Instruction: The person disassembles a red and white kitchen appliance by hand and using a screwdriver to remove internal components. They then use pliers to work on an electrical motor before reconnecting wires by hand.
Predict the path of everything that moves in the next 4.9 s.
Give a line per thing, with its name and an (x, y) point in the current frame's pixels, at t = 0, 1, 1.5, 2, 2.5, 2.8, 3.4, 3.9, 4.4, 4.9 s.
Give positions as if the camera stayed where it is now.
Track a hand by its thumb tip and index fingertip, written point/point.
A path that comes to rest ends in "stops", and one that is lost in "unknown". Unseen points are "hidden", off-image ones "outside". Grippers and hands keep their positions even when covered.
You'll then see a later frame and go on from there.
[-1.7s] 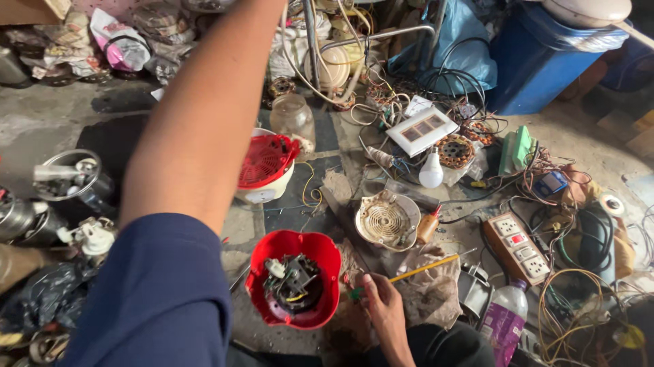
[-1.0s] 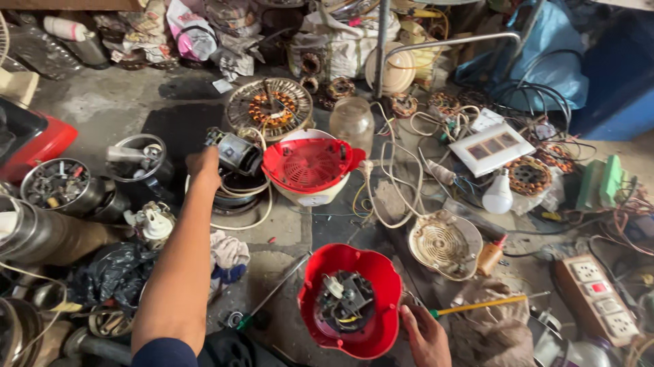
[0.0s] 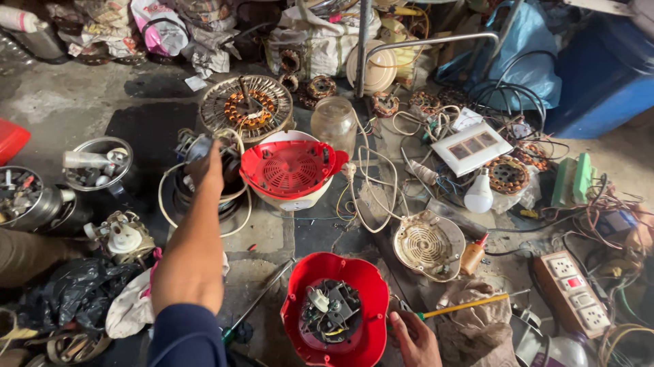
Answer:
grey electric motor with cord: (199, 150) (175, 302) (202, 294) (193, 308) (203, 323) (200, 330) (216, 357) stops
small round white switch component: hidden hidden hidden (200, 277) (162, 291) (168, 297) (178, 299) (197, 302) (204, 300) (196, 305)
left hand: (218, 140)/(194, 167) (235, 300)/(182, 264) (250, 303)/(204, 266) (169, 275)/(193, 266) (147, 300)/(146, 287) (142, 297)/(165, 279) (154, 291)/(168, 281) (191, 274)/(202, 282) (201, 277)/(210, 282) (194, 272)/(211, 278)
right hand: (397, 316)/(394, 313) (261, 357)/(265, 332) (215, 278)/(258, 261) (229, 314)/(221, 270) (241, 333)/(229, 290) (243, 336)/(228, 294) (172, 325)/(176, 308) (198, 315)/(204, 308) (194, 326)/(200, 316) (194, 331)/(200, 319)

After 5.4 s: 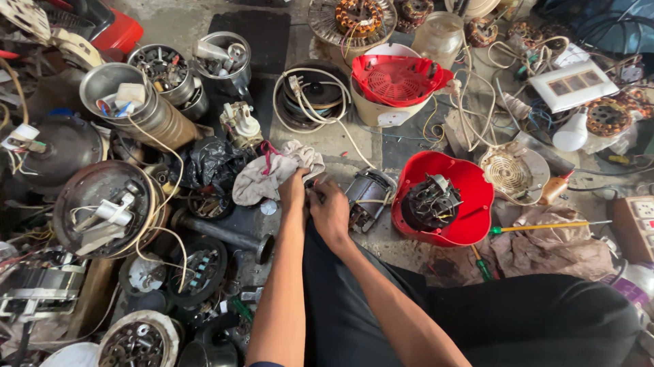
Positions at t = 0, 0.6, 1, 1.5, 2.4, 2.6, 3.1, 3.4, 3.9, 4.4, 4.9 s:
right hand: (310, 192)/(313, 189) (313, 194)/(315, 191) (318, 193)/(320, 189) (319, 193)/(323, 192) (322, 191)/(324, 187) (322, 190)/(322, 187) (328, 194)/(331, 193) (315, 200)/(320, 191) (320, 201)/(320, 194) stops

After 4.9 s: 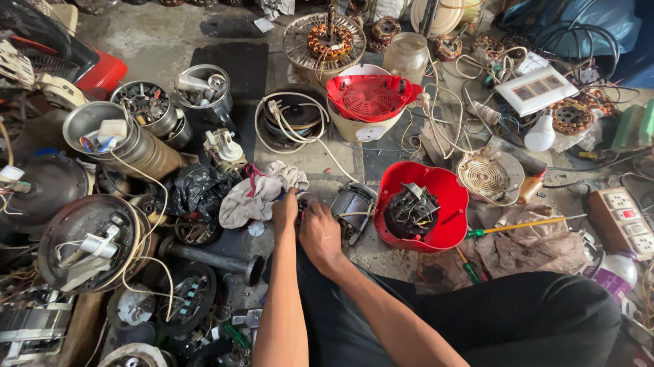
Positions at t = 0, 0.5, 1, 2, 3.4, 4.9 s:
left hand: (294, 187)/(291, 203) (288, 185)/(299, 190) (285, 180)/(288, 196) (313, 191)/(310, 201) (302, 191)/(311, 199) (305, 190)/(313, 198)

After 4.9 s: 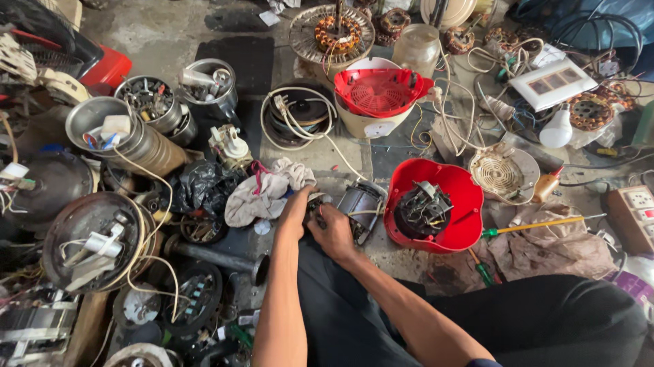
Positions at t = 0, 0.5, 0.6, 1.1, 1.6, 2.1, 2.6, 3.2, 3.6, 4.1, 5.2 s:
small round white switch component: (315, 206) (316, 210) (317, 210) (317, 212) (313, 210) (310, 209) (306, 209) (304, 205) (299, 203) (304, 201) (311, 200)
stained pinkish-brown rag: (540, 255) (540, 255) (540, 255) (540, 255) (540, 255) (540, 255) (540, 255) (540, 255) (540, 255) (540, 255) (492, 245)
left hand: (311, 190)/(319, 198) (309, 190)/(317, 199) (312, 191)/(317, 198) (310, 188)/(318, 197) (307, 192)/(315, 200) (305, 191)/(313, 198) (301, 185)/(306, 193) (299, 182)/(304, 187) (300, 178)/(303, 184) stops
right hand: (310, 222)/(320, 220) (311, 222)/(319, 220) (311, 224)/(319, 220) (311, 222)/(320, 219) (308, 224)/(317, 222) (308, 227)/(314, 222) (326, 249)/(340, 225) (422, 315)/(421, 312) (608, 349)/(575, 349) (487, 220)/(487, 217) (491, 230)/(505, 218)

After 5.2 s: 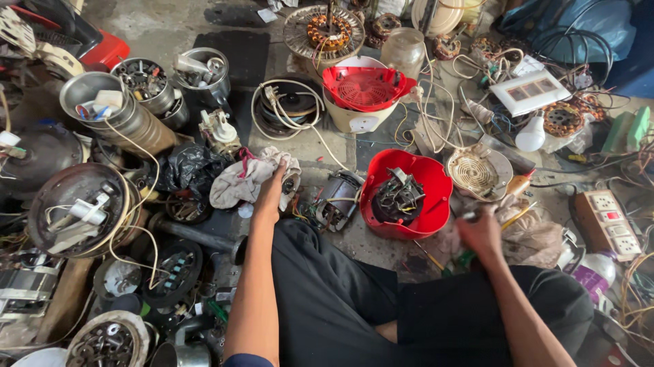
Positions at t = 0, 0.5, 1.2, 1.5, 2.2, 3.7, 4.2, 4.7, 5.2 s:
small round white switch component: (289, 185) (281, 184) (288, 186) (290, 184) (297, 190) (284, 200) (285, 198) (287, 199) (281, 199)
red-handled pliers: hidden (583, 243) (347, 302) (327, 236) (318, 223) (304, 230) (304, 230) (309, 229) (311, 233)
long yellow screwdriver with green handle: (503, 226) (483, 213) stops
stained pinkish-brown rag: (458, 236) (471, 274) stops
left hand: (281, 161)/(285, 167) (275, 161)/(287, 165) (284, 163)/(288, 166) (286, 164)/(291, 170) (296, 168)/(296, 186) (287, 179)/(293, 190) (295, 185)/(295, 192) (290, 179)/(295, 190) (283, 180)/(284, 187)
right hand: (458, 222)/(472, 212) (646, 220)/(589, 200) (347, 326)/(347, 316) (322, 267)/(325, 248) (315, 245)/(321, 224) (311, 251)/(310, 237) (313, 250)/(309, 232) (315, 249)/(314, 236) (315, 253)/(315, 238)

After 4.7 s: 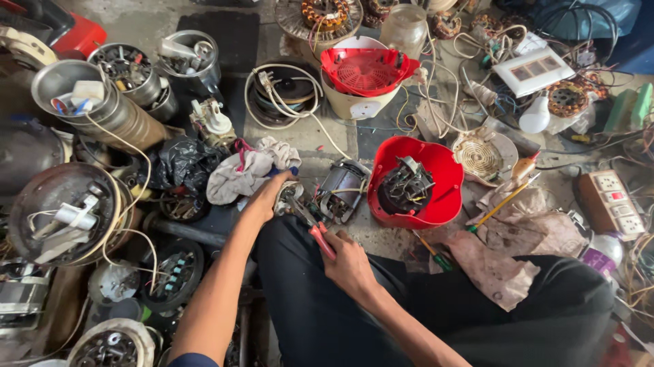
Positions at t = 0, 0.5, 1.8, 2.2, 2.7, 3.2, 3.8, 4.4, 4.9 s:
small round white switch component: (288, 195) (281, 194) (290, 190) (267, 185) (274, 188) (261, 191) (258, 190) (288, 196) (310, 200)
red-handled pliers: (313, 225) (315, 229) (398, 287) (392, 323) (362, 358) (365, 354) stops
left hand: (291, 173)/(297, 184) (282, 174)/(284, 182) (278, 190)/(272, 189) (258, 180)/(250, 181) (266, 185)/(257, 179) (253, 199)/(251, 182) (254, 196)/(252, 182) (279, 192)/(268, 177) (319, 214)/(309, 192)
right hand: (322, 249)/(320, 234) (323, 252)/(321, 236) (409, 312)/(405, 282) (412, 347)/(407, 323) (396, 348)/(402, 327) (341, 189)/(346, 190) (334, 196)/(354, 192) (341, 200)/(350, 189) (344, 212)/(345, 206)

